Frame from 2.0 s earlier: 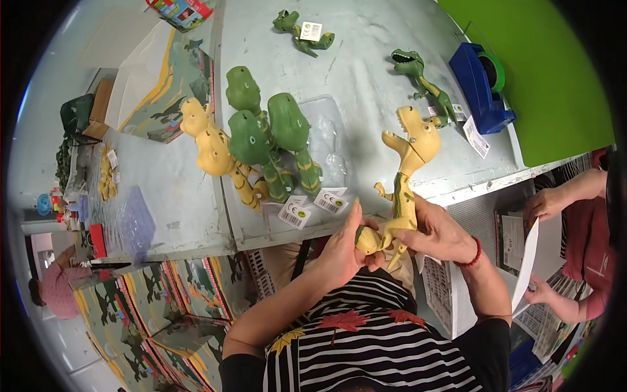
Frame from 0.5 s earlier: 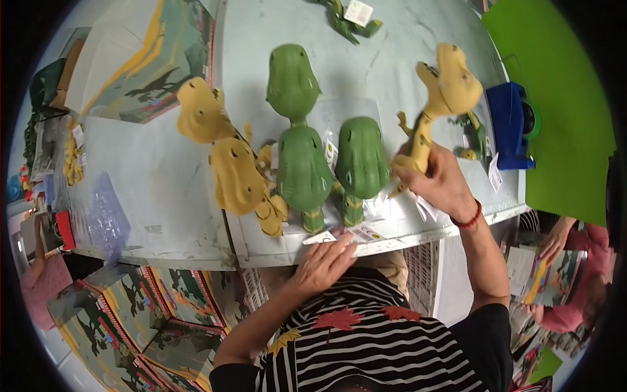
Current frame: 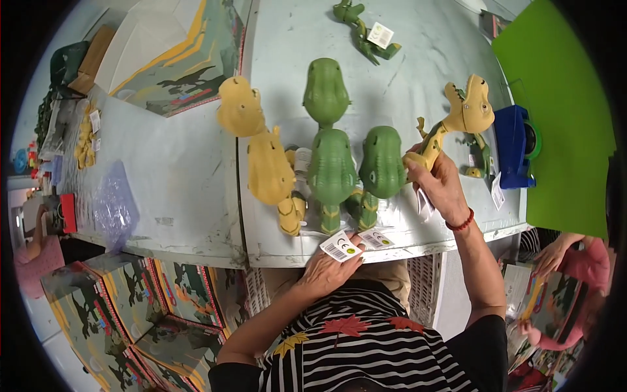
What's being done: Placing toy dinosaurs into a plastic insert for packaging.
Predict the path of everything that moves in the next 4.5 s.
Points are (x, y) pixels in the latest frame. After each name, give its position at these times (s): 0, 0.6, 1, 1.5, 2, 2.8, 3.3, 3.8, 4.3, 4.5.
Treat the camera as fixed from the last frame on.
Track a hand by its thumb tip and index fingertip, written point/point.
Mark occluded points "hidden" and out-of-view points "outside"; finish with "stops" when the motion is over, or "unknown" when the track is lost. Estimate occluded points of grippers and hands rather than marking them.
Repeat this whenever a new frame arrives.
yellow toy dinosaur: (441, 132) (423, 126) (433, 127) (410, 176) (400, 177) (410, 165) (414, 164) (418, 171) (390, 163) (380, 153)
left hand: (357, 262)/(360, 247) (359, 272)/(361, 259) (353, 269)/(356, 259) (356, 256)/(363, 241) (365, 257)/(360, 232) (349, 253)/(352, 240) (351, 252)/(355, 238) (354, 254)/(357, 239) stops
right hand: (409, 164)/(409, 156) (396, 157)/(398, 148) (408, 161)/(409, 156) (394, 213)/(402, 203) (382, 208)/(395, 193) (411, 208)/(424, 171) (423, 170)/(425, 162) (399, 187)/(407, 179) (374, 186)/(390, 178) (370, 181)/(388, 173)

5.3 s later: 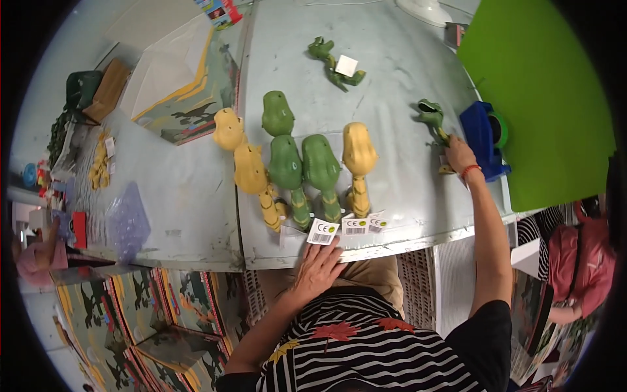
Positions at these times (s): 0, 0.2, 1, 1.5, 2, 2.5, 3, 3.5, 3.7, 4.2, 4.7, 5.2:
yellow toy dinosaur: (359, 171) (359, 171) (370, 159) (371, 170) (374, 175) (369, 166) (359, 169) (353, 172) (346, 179) stops
green toy dinosaur: (442, 135) (448, 137) (353, 101) (343, 94) (344, 120) (335, 143) (336, 140) (348, 171) (342, 172) (333, 143) (303, 153) (293, 151)
left hand: (341, 265)/(340, 251) (335, 279)/(333, 270) (366, 192)/(370, 149) (362, 183)/(367, 172) (369, 205)/(369, 175) (363, 200)/(367, 168) (362, 199)/(362, 184) (356, 202)/(358, 185) (348, 209)/(348, 175) (339, 150)/(340, 128) (315, 153)/(322, 132) (298, 147)/(301, 132)
right hand: (447, 146)/(452, 143) (451, 139)/(447, 145) (355, 110)/(352, 112) (343, 124)/(341, 113) (348, 154)/(345, 135) (331, 182)/(332, 157) (337, 187)/(321, 165) (342, 204)/(330, 193) (339, 200)/(327, 187) (332, 196)/(323, 183) (319, 186)/(304, 175) (315, 195)/(312, 183)

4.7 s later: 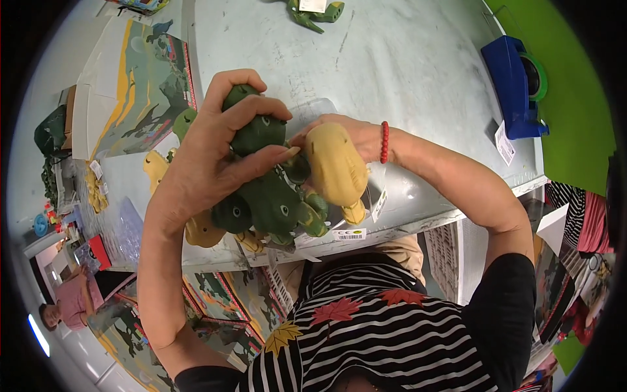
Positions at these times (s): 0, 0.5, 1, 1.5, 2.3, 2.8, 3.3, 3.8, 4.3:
green toy dinosaur: (269, 142) (254, 146) (262, 137) (264, 152) (320, 98) (344, 67) (407, 51) (390, 40) (320, 80)
left hand: (276, 154)/(280, 122) (252, 152)/(250, 127) (251, 118)/(257, 101) (264, 156)/(265, 134) (253, 286)/(195, 275) (279, 249)/(246, 222) (295, 287)/(256, 275) (346, 242)/(315, 227) (337, 226)/(334, 205)
right hand: (306, 169)/(287, 153) (302, 185)/(297, 167) (294, 189)/(286, 175) (306, 200)/(293, 185) (323, 162)/(305, 142) (327, 125)/(322, 99) (385, 72)/(390, 75) (377, 89)/(374, 69) (348, 145)/(329, 114)

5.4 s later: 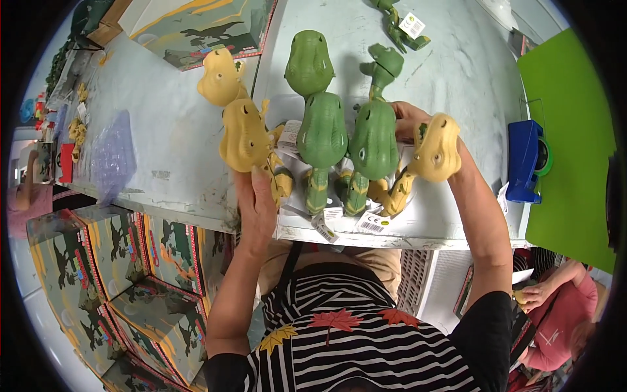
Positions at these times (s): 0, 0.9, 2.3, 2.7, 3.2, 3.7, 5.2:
green toy dinosaur: (378, 84) (374, 97) (372, 92) (379, 86) (388, 93) (374, 89) (341, 114)
left hand: (254, 177)/(230, 144) (245, 176)/(266, 147) (197, 154)/(179, 82) (384, 92)/(397, 58) (379, 110)/(400, 75) (366, 101)/(386, 67) (325, 127)/(331, 60)
right hand: (375, 127)/(370, 124) (400, 150)/(380, 125) (385, 165)/(379, 133) (387, 163)/(376, 131) (388, 149)/(375, 118) (385, 147)/(369, 121) (375, 145)/(368, 120)

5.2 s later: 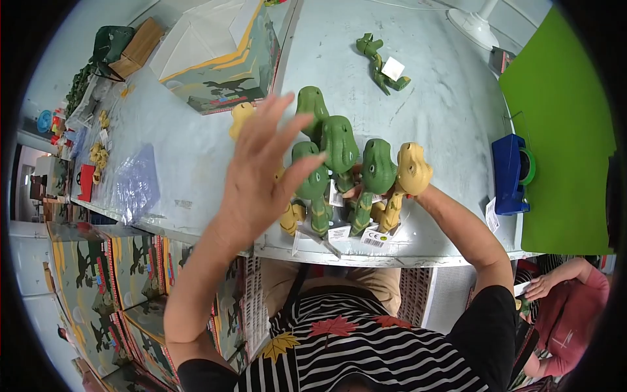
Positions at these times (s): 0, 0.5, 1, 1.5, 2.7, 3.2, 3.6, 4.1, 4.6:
green toy dinosaur: (378, 67) (378, 67) (378, 59) (415, 81) (403, 119) (458, 140) (447, 149) (427, 131) (405, 128)
left hand: (314, 164)/(314, 118) (345, 170)/(354, 133) (323, 165)/(318, 109) (234, 176)/(227, 157) (229, 205)/(230, 198) (307, 203)/(310, 169) (380, 187)/(396, 145) (393, 199)/(424, 165) (393, 213)/(415, 193)
right hand: (371, 180)/(364, 159) (373, 177)/(355, 156) (375, 87)/(379, 72) (423, 88)/(423, 88) (431, 141)/(426, 127) (456, 130)/(446, 138) (425, 150)/(417, 158) (407, 164)/(403, 154) (388, 189)/(396, 154)

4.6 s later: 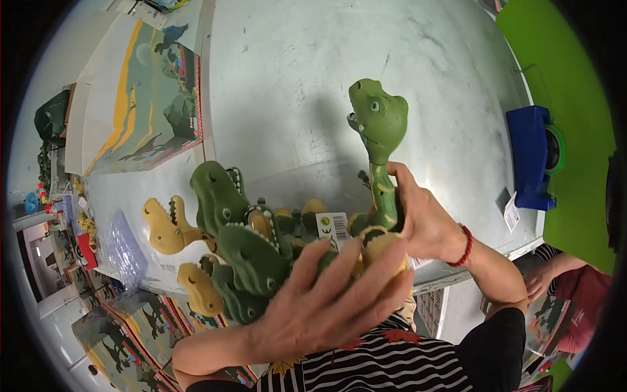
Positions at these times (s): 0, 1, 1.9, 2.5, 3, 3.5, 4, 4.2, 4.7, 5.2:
yellow toy dinosaur: (380, 250) (372, 256) (372, 256) (372, 256) (372, 256) (372, 256) (372, 256) (372, 256) (381, 246) (393, 252)
green toy dinosaur: (257, 257) (257, 257) (257, 257) (257, 257) (257, 257) (257, 257) (257, 257) (257, 257) (256, 245) (255, 242)
green toy dinosaur: (380, 167) (345, 164) (323, 200) (323, 198) (342, 217) (339, 200) (354, 197) (356, 193) (358, 180) (370, 181)
clear plastic insert tray: (304, 211) (304, 211) (304, 211) (304, 211) (304, 211) (304, 211) (304, 211) (289, 255) (300, 236) (302, 228)
left hand: (374, 291)/(402, 276) (353, 156)/(321, 102) (332, 218)/(333, 163) (321, 240)/(318, 193) (333, 250)/(336, 208) (342, 243)/(336, 177) (134, 253)/(125, 228) (218, 261)/(221, 237) (228, 249)/(245, 232) (198, 230)/(211, 203)
right hand: (370, 239)/(377, 171) (338, 230)/(348, 168) (356, 275)/(323, 229) (345, 249)/(331, 225) (346, 241)/(326, 220) (345, 235)/(337, 216) (352, 252)/(354, 232) (350, 250)/(337, 216) (353, 249)/(342, 200) (374, 221)/(356, 201)

